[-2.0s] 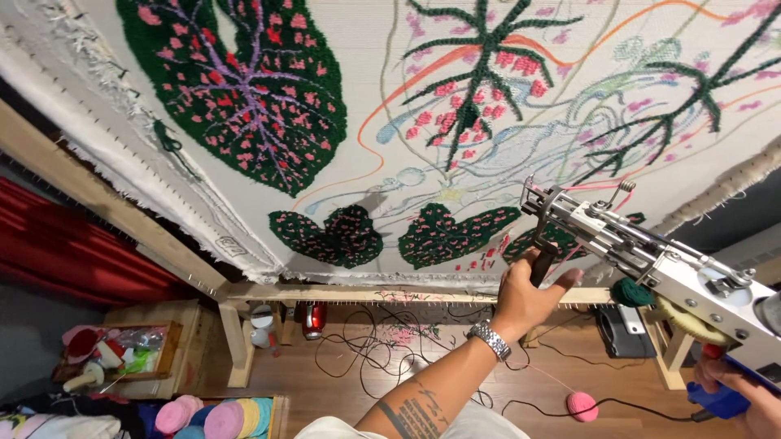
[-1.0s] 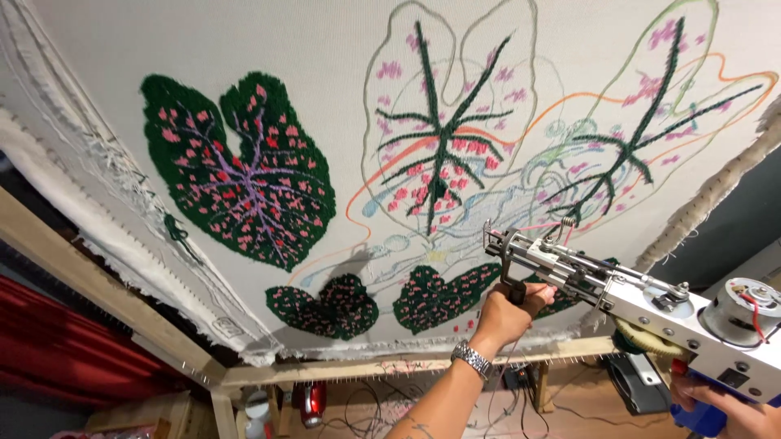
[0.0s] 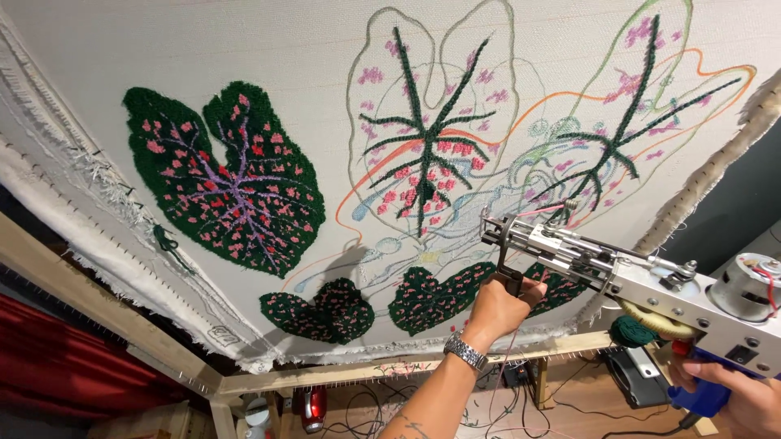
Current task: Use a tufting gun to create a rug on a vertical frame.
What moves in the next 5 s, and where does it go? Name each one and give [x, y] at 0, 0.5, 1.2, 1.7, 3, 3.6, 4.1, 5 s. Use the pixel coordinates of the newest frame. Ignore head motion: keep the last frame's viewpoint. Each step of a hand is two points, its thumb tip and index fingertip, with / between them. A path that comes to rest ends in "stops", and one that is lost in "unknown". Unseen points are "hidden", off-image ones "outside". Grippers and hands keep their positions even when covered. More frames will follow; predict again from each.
silver and blue tufting gun: [655, 293] [641, 272] [636, 236] [628, 231] [580, 228] [576, 221] [607, 234] [614, 230]
pink yarn strand: [512, 335] [511, 313] [510, 276] [510, 275] [508, 262] [500, 262] [535, 260] [523, 269]
left hand: [543, 288]/[534, 289] [534, 269]/[529, 266] [539, 218]/[528, 229] [535, 216]/[528, 227] [497, 192]/[488, 218] [496, 184]/[491, 211] [517, 219]/[524, 202] [535, 220]/[543, 224]
right hand: [690, 364]/[674, 347] [664, 343]/[654, 323] [641, 299]/[645, 281] [639, 294]/[644, 272] [570, 277]/[569, 272] [570, 277]/[575, 276] [616, 292]/[622, 283] [628, 288]/[625, 275]

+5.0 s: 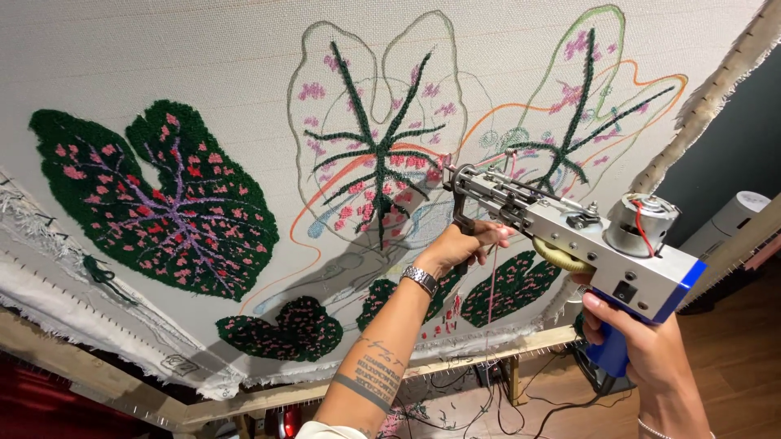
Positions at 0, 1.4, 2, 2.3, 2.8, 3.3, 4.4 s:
silver and blue tufting gun: [576, 239] [546, 228] [565, 239] [594, 247] [601, 259] [598, 263] [580, 257]
pink yarn strand: [493, 280] [499, 275] [516, 274] [515, 277] [528, 280] [523, 286] [513, 287]
left hand: [502, 231]/[511, 234] [476, 207]/[474, 205] [483, 228]/[488, 214] [494, 230]/[502, 221] [434, 176]/[422, 167] [428, 180]/[422, 180] [431, 194]/[429, 191]
right hand: [591, 299]/[588, 284] [540, 284]/[547, 278] [571, 297]/[574, 285] [609, 311]/[610, 294] [616, 325]/[618, 302] [613, 327]/[614, 307] [596, 323]/[588, 301]

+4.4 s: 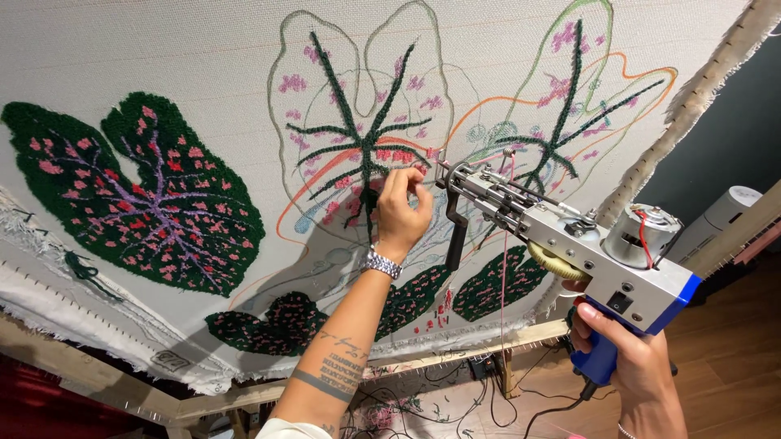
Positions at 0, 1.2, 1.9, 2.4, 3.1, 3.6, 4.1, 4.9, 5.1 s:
silver and blue tufting gun: [570, 244] [538, 227] [522, 222] [535, 223] [596, 245] [604, 246] [607, 249] [576, 236] [577, 235]
pink yarn strand: [504, 274] [496, 273] [497, 268] [492, 271] [492, 273] [492, 275] [494, 279] [480, 278] [481, 277]
left hand: [423, 182]/[421, 179] [479, 213]/[476, 214] [465, 203]/[458, 203] [473, 202]/[469, 199] [505, 227]/[520, 225] [510, 227]/[521, 227] [510, 230]/[524, 233] [499, 227]/[495, 240] [499, 227]/[498, 234]
right hand: [585, 309]/[578, 287] [540, 285]/[543, 272] [518, 282]/[522, 274] [533, 282]/[535, 272] [617, 309]/[615, 295] [628, 310]/[617, 286] [631, 314]/[612, 292] [589, 296]/[577, 280] [590, 296]/[576, 283]

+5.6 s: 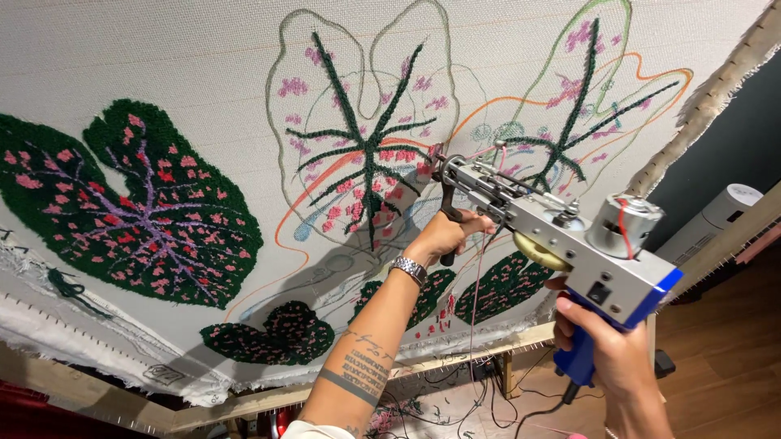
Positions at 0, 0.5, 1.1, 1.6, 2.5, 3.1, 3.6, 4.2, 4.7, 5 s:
silver and blue tufting gun: [556, 238] [537, 237] [550, 234] [585, 249] [612, 268] [598, 264] [575, 254] [571, 250] [541, 239] [531, 238]
pink yarn strand: [477, 280] [477, 276] [497, 280] [502, 277] [518, 290] [516, 288] [493, 289] [491, 289] [486, 285] [485, 284]
left hand: [489, 220]/[490, 227] [475, 213]/[476, 219] [460, 220]/[474, 203] [496, 235]/[504, 229] [425, 168]/[420, 166] [441, 201]/[430, 206] [499, 239]/[498, 233] [498, 234]/[501, 238] [477, 218]/[481, 222] [471, 216]/[469, 216]
right hand: [560, 302]/[555, 282] [535, 300]/[535, 288] [552, 298]/[546, 286] [600, 320]/[592, 300] [627, 342]/[622, 312] [614, 336]/[604, 307] [593, 325]/[579, 304] [590, 321]/[581, 305] [546, 306]/[542, 289] [532, 304]/[532, 288]

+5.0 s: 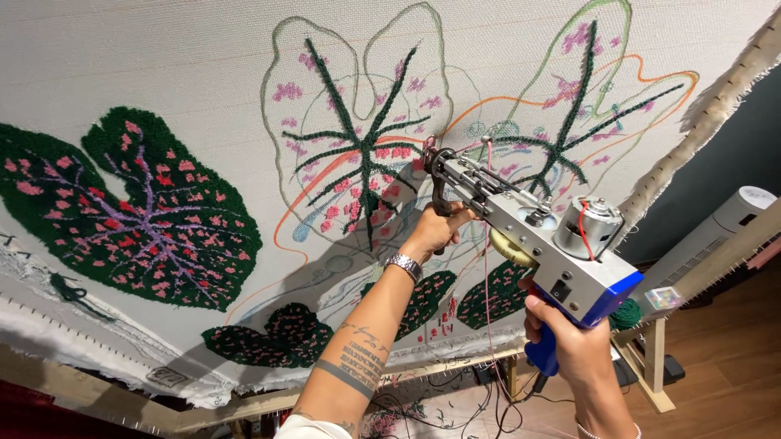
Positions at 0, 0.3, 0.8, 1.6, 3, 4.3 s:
silver and blue tufting gun: [532, 234] [532, 233] [546, 235] [582, 251] [565, 258] [576, 258]
pink yarn strand: [487, 280] [491, 282] [505, 275] [507, 283] [499, 286] [511, 286]
left hand: [472, 213]/[471, 212] [470, 208]/[466, 206] [481, 210]/[474, 207] [511, 236]/[513, 243] [497, 234]/[495, 241] [437, 213]/[416, 222]
right hand: [531, 299]/[532, 283] [531, 298]/[532, 286] [552, 299]/[551, 280] [601, 324]/[594, 298] [584, 328]/[585, 308] [601, 332]/[590, 306]

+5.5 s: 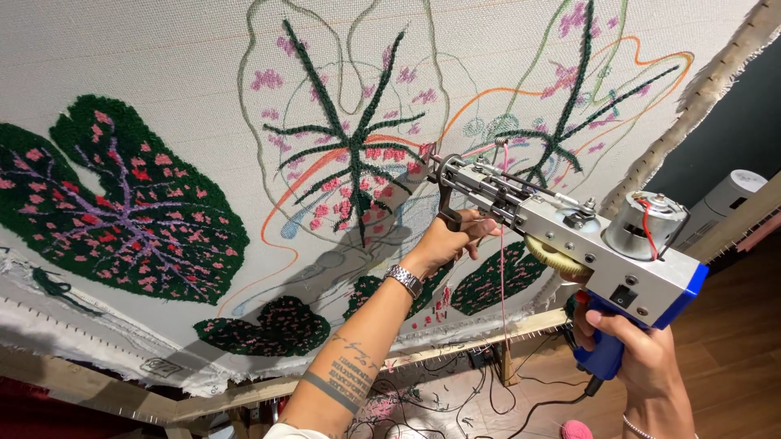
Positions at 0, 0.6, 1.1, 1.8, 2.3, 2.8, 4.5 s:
silver and blue tufting gun: [571, 244] [555, 232] [535, 228] [547, 222] [576, 239] [618, 248] [362, 240]
pink yarn strand: [503, 278] [497, 274] [495, 269] [514, 263] [468, 269] [499, 276] [653, 245]
left hand: [491, 223]/[495, 231] [477, 211]/[473, 215] [465, 202]/[461, 215] [467, 193]/[464, 204] [489, 215]/[490, 213] [505, 221]/[512, 234] [306, 261]/[311, 265]
right hand: [597, 318]/[586, 295] [570, 305]/[566, 281] [540, 296]/[537, 280] [549, 290]/[544, 274] [593, 315]/[580, 289] [647, 327]/[636, 303] [670, 140]/[672, 121]

